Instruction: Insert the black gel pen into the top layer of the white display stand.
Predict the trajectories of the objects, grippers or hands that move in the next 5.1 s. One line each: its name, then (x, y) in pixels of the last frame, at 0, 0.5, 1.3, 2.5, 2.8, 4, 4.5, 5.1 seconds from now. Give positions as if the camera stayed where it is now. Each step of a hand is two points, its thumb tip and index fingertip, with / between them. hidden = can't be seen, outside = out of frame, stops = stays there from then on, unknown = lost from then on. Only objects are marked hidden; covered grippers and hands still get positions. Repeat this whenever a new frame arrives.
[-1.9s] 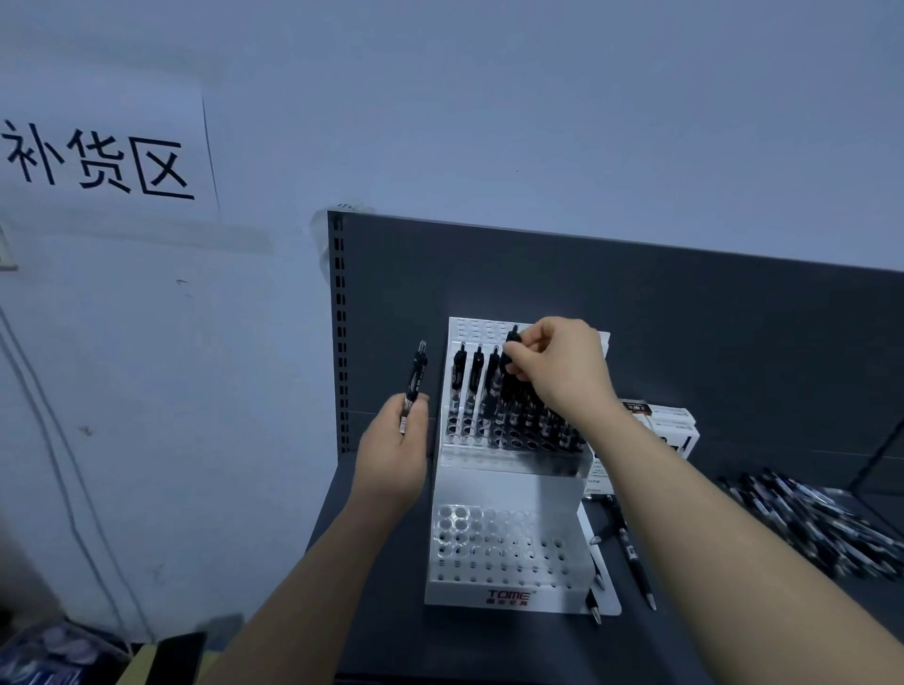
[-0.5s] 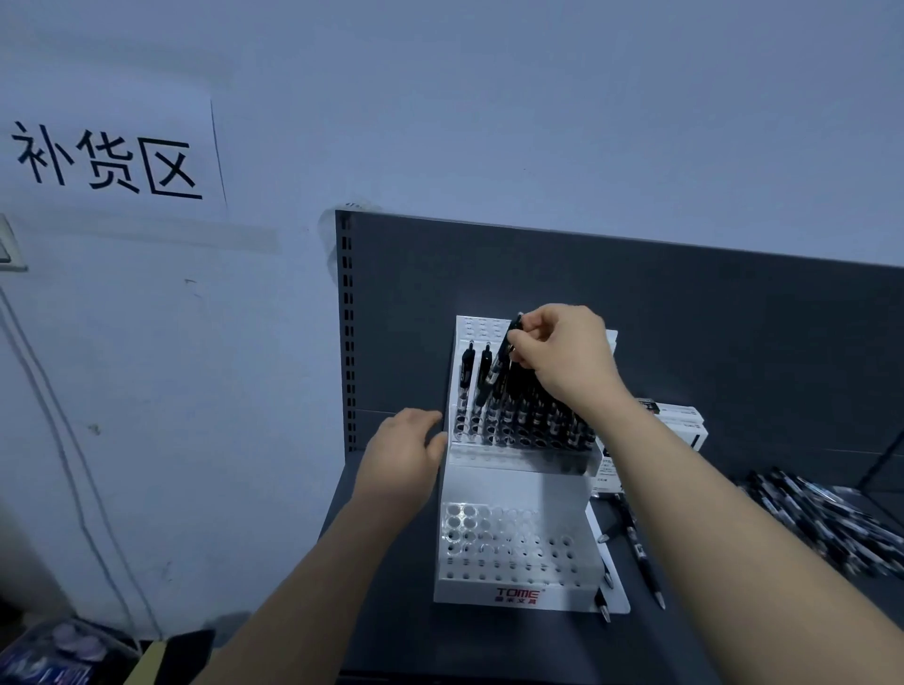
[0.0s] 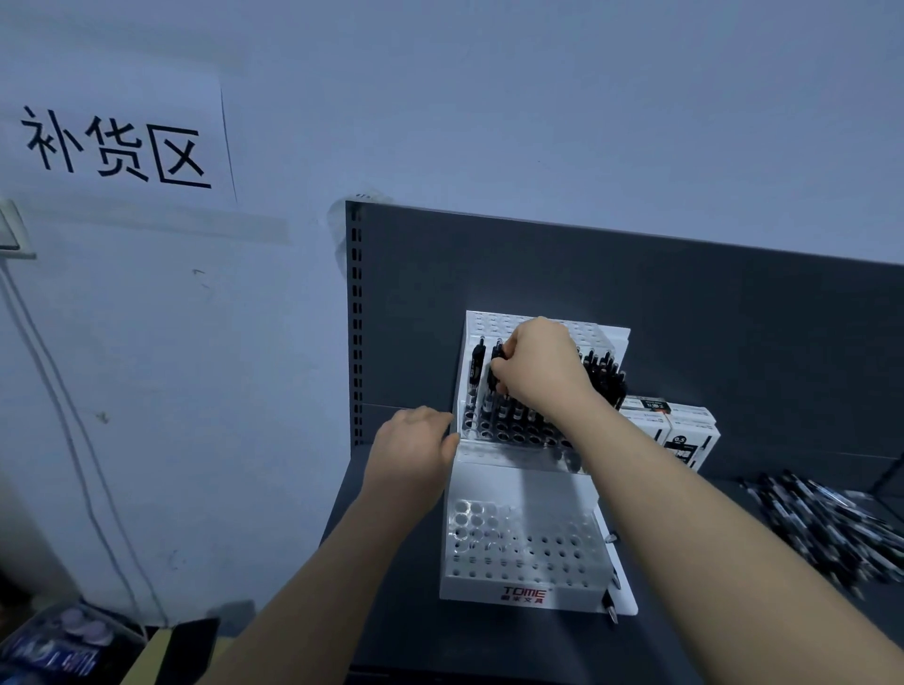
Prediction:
bunch of black gel pens: hidden hidden hidden (736, 560) (736, 560) (743, 551) (712, 532) (660, 486)
black gel pen: hidden hidden hidden hidden hidden hidden (773, 555) (736, 504)
left hand: (451, 427)/(445, 435) (457, 430)/(448, 432) (457, 432)/(443, 446) (670, 505)/(648, 486) (702, 552)/(679, 543) (753, 567)/(728, 567) (725, 539)/(731, 557) (684, 492)/(690, 505)
right hand: (511, 365)/(516, 374) (513, 367)/(519, 373) (527, 364)/(516, 372) (762, 479)/(763, 476) (824, 569)/(866, 593) (747, 566)/(788, 567) (763, 558)/(791, 569) (725, 496)/(712, 490)

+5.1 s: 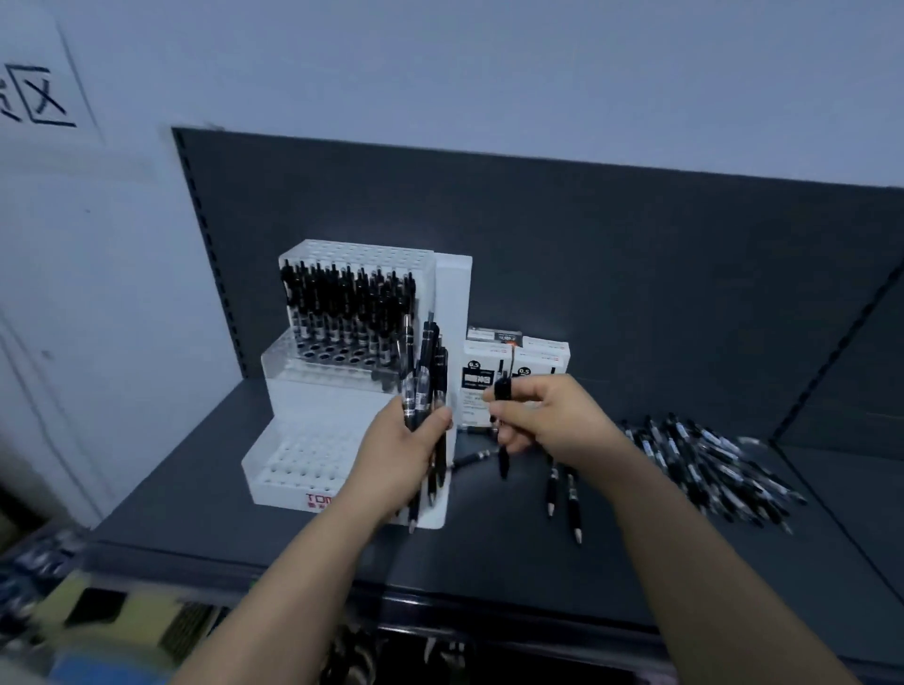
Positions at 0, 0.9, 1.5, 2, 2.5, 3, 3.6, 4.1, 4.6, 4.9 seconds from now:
bunch of black gel pens: (422, 395) (213, 309) (227, 303) (226, 309) (235, 299) (245, 311) (243, 312) (242, 311) (263, 305) (245, 309)
black gel pen: (503, 417) (278, 284) (276, 292) (262, 297) hidden hidden hidden hidden hidden hidden
black gel pen: hidden hidden hidden hidden (312, 303) (351, 284) (355, 311) (356, 318) hidden hidden
left hand: (447, 402)/(446, 414) (214, 336)/(216, 344) (233, 329)/(230, 343) (241, 332)/(239, 339) (247, 318)/(243, 345) (248, 321)/(253, 333) (245, 319)/(252, 333) (243, 322)/(254, 348) (265, 320)/(274, 339) (244, 318)/(252, 351)
right hand: (490, 409)/(479, 402) (291, 267)/(294, 276) (304, 290)/(289, 282) (264, 275)/(274, 282) (330, 261)/(339, 262) (361, 253)/(364, 244) (362, 295)/(374, 300) (360, 298)/(375, 311) (294, 289)/(302, 292) (368, 234)/(380, 237)

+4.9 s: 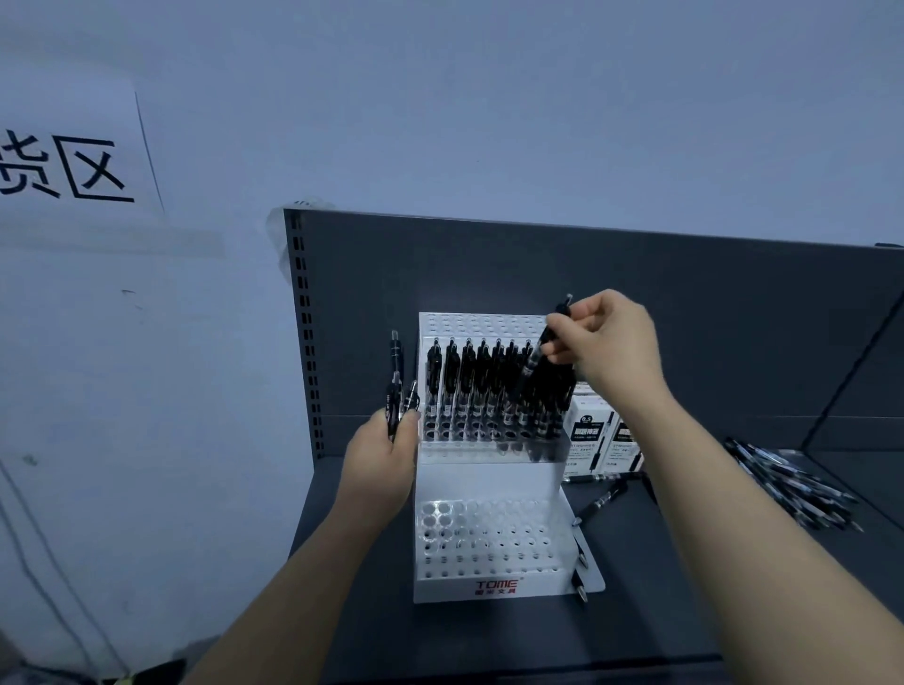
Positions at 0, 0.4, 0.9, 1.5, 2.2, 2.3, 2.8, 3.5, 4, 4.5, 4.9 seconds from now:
black gel pen: (542, 346) (507, 373) (498, 391) hidden hidden hidden hidden hidden hidden hidden hidden
black gel pen: hidden hidden hidden hidden hidden hidden (445, 377) (466, 383) (466, 389) hidden hidden
black gel pen: hidden hidden hidden hidden hidden hidden hidden (392, 404) (399, 411) (447, 390) (452, 388)
left hand: (411, 407)/(410, 438) (403, 421)/(413, 437) (408, 412)/(419, 411) (410, 406)/(400, 442) (386, 410)/(398, 429) (385, 413)/(397, 433) (423, 409)/(433, 416) (381, 421)/(390, 429) (395, 424)/(395, 406) (425, 412)/(425, 393) (413, 437)/(399, 416)
right hand: (553, 317)/(567, 319) (516, 347)/(529, 349) (497, 374)/(524, 395) (510, 341)/(509, 348) (486, 364)/(502, 378) (489, 363)/(505, 379) (468, 356)/(467, 365) (463, 367)/(486, 387) (458, 380)/(479, 399) (462, 360)/(471, 368) (455, 367)/(470, 384)

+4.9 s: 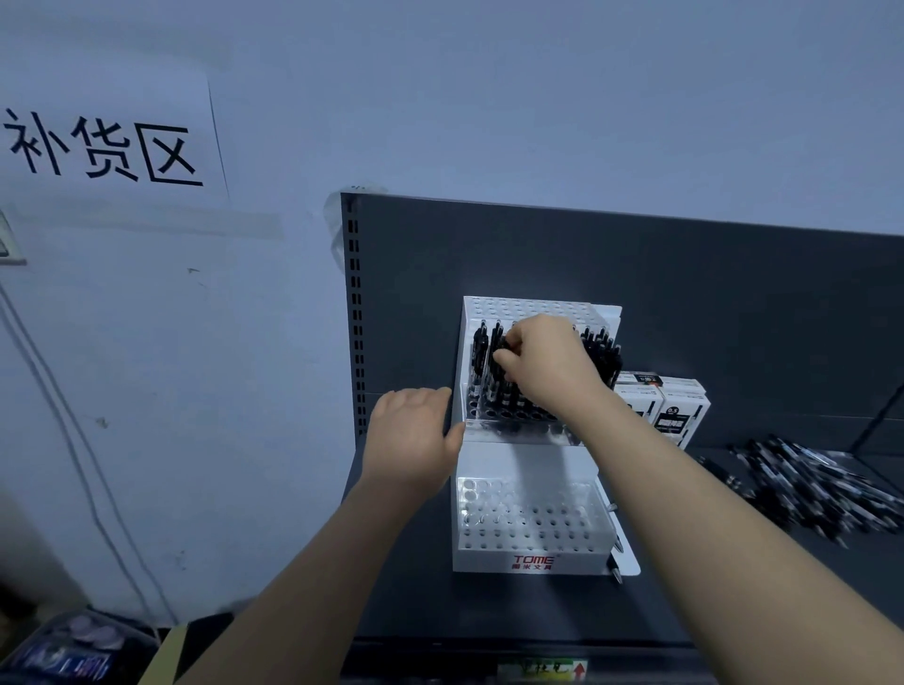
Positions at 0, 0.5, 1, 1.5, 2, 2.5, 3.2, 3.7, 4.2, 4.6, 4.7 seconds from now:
bunch of black gel pens: hidden hidden hidden hidden (678, 478) (670, 484) (641, 492) (649, 509) (706, 497) (680, 461) (662, 449)
black gel pen: hidden hidden hidden hidden (748, 523) (726, 512) (717, 515) (732, 533) (755, 547) (740, 504) (723, 475)
left hand: (461, 413)/(447, 394) (456, 413)/(443, 398) (457, 413)/(443, 397) (589, 475)/(572, 446) (678, 502)/(665, 488) (652, 498)/(643, 478) (630, 503)/(612, 500) (632, 528)/(619, 507) (728, 510)/(721, 523) (697, 478)/(694, 487) (678, 468)/(669, 472)
right hand: (503, 348)/(517, 365) (511, 350)/(516, 361) (503, 353)/(518, 339) (690, 445)/(691, 434) (760, 520)/(773, 537) (713, 517)/(717, 501) (708, 526)/(712, 516) (723, 548)/(744, 543) (739, 546)/(764, 556) (717, 508)/(755, 528) (711, 484)/(717, 486)

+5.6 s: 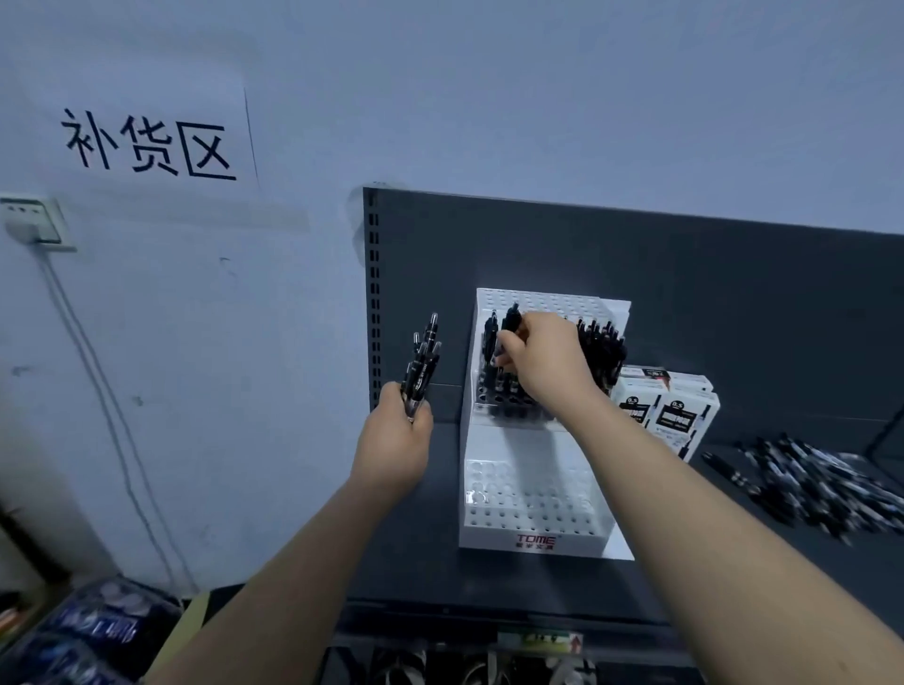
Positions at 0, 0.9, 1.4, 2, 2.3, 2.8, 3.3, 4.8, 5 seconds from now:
bunch of black gel pens: (420, 369) (445, 360) (481, 375) (487, 379) (488, 376) (492, 382) (501, 379) (479, 377) (484, 375)
black gel pen: hidden hidden (568, 375) (588, 368) (583, 367) (594, 376) (589, 377) (576, 368) (575, 368)
left hand: (421, 399)/(415, 411) (456, 378)/(453, 386) (495, 392)/(496, 395) (486, 393)/(481, 414) (488, 388)/(483, 407) (490, 395)/(489, 417) (500, 394)/(499, 421) (485, 399)/(484, 410) (492, 394)/(497, 408)
right hand: (505, 332)/(512, 352) (492, 354)/(506, 379) (581, 342)/(589, 342) (584, 355)/(598, 365) (581, 354)/(602, 362) (587, 361)/(599, 382) (591, 362)/(595, 383) (574, 360)/(585, 357) (568, 360)/(592, 369)

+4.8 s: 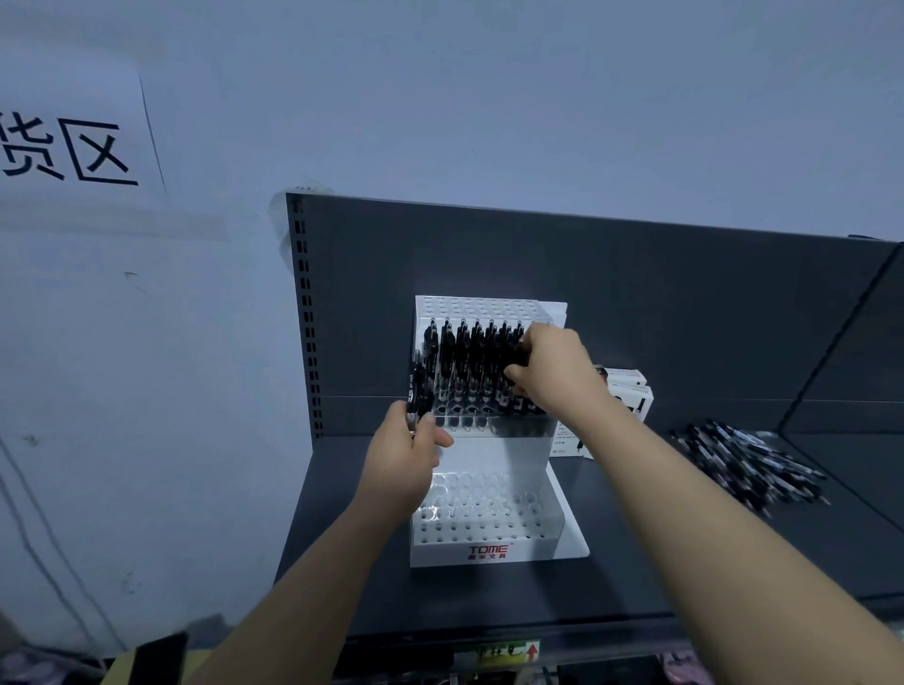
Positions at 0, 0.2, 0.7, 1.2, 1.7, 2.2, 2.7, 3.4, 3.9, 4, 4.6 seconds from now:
bunch of black gel pens: (421, 390) (425, 388) (424, 391) (428, 394) (445, 387) (409, 383) (420, 387) (428, 383) (405, 380) (397, 381) (426, 386)
black gel pen: hidden hidden hidden hidden (489, 388) (510, 366) (503, 372) (501, 374) hidden hidden hidden
black gel pen: hidden hidden hidden hidden hidden hidden hidden hidden (493, 358) (502, 355) (479, 375)
left hand: (428, 412)/(427, 423) (435, 407)/(441, 421) (430, 414)/(441, 424) (436, 414)/(441, 422) (457, 404)/(465, 415) (408, 406)/(410, 425) (423, 397)/(428, 425) (429, 404)/(434, 426) (414, 393)/(421, 418) (405, 395)/(403, 429) (414, 408)/(423, 402)
right hand: (516, 365)/(526, 362) (509, 366)/(533, 374) (518, 362)/(533, 376) (516, 375)/(527, 391) (508, 368)/(511, 362) (523, 342)/(529, 345) (508, 350)/(516, 352) (503, 355)/(515, 355) (518, 326)/(517, 330) (525, 323)/(527, 336) (481, 355)/(500, 366)

